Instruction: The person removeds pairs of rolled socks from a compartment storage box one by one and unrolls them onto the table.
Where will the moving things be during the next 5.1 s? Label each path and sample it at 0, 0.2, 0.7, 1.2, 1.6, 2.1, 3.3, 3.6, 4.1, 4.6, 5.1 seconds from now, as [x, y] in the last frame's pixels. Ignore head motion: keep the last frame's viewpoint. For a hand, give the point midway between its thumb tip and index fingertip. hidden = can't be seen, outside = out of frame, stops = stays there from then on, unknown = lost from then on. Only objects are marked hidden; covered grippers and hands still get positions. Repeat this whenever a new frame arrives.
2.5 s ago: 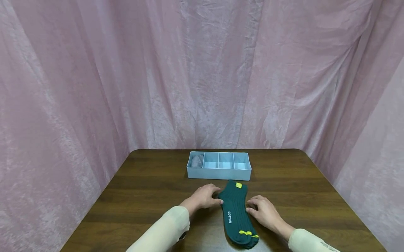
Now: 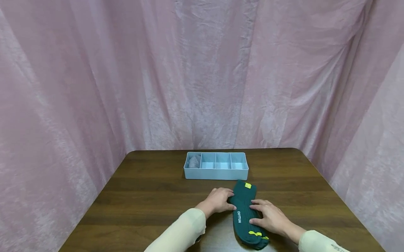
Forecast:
dark green sock with yellow marks: [245, 212] [245, 212] [245, 212] [249, 212] [247, 212] [242, 211] [236, 210] [229, 209] [224, 209] stops
left hand: [232, 201] [233, 199] [228, 198] [228, 197] [226, 198] [219, 198] [214, 198] [208, 197] [214, 196] [219, 208] [220, 210]
right hand: [246, 213] [249, 209] [254, 208] [254, 208] [254, 208] [254, 208] [250, 206] stops

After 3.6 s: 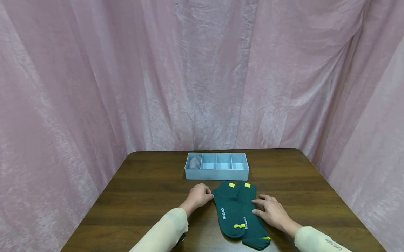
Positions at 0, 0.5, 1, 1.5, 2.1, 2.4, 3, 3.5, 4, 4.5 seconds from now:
left hand: [209, 197] [214, 196] [220, 208] [220, 210] [222, 211] unknown

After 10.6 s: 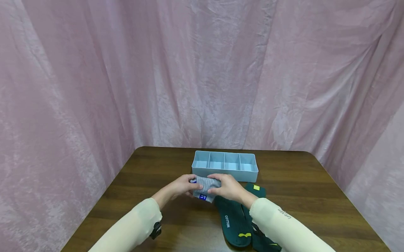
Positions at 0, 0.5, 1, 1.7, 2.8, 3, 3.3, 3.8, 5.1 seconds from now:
pair of gray socks with blue marks: [206, 188] [199, 203] [194, 215] [192, 216] [192, 214] [192, 214] [193, 213] [193, 213] [194, 209]
left hand: [201, 184] [192, 197] [186, 210] [185, 209] [181, 204] [179, 206] [180, 213] [181, 217] [183, 218]
right hand: [205, 183] [200, 196] [195, 208] [194, 211] [194, 209] [194, 208] [194, 207] [194, 203] [194, 196]

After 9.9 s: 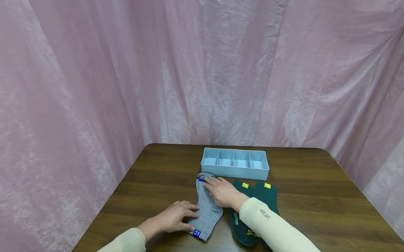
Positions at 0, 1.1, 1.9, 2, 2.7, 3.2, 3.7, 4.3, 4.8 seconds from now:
pair of gray socks with blue marks: [208, 206] [207, 207] [199, 205] [198, 205] [195, 200] [191, 198] [192, 196] [194, 199] [196, 200]
left hand: [196, 222] [195, 225] [182, 218] [180, 216] [175, 208] [172, 200] [170, 195] [175, 189] [183, 185]
right hand: [204, 189] [211, 184] [214, 187] [215, 187] [212, 192] [209, 200] [211, 205] [211, 217] [209, 214]

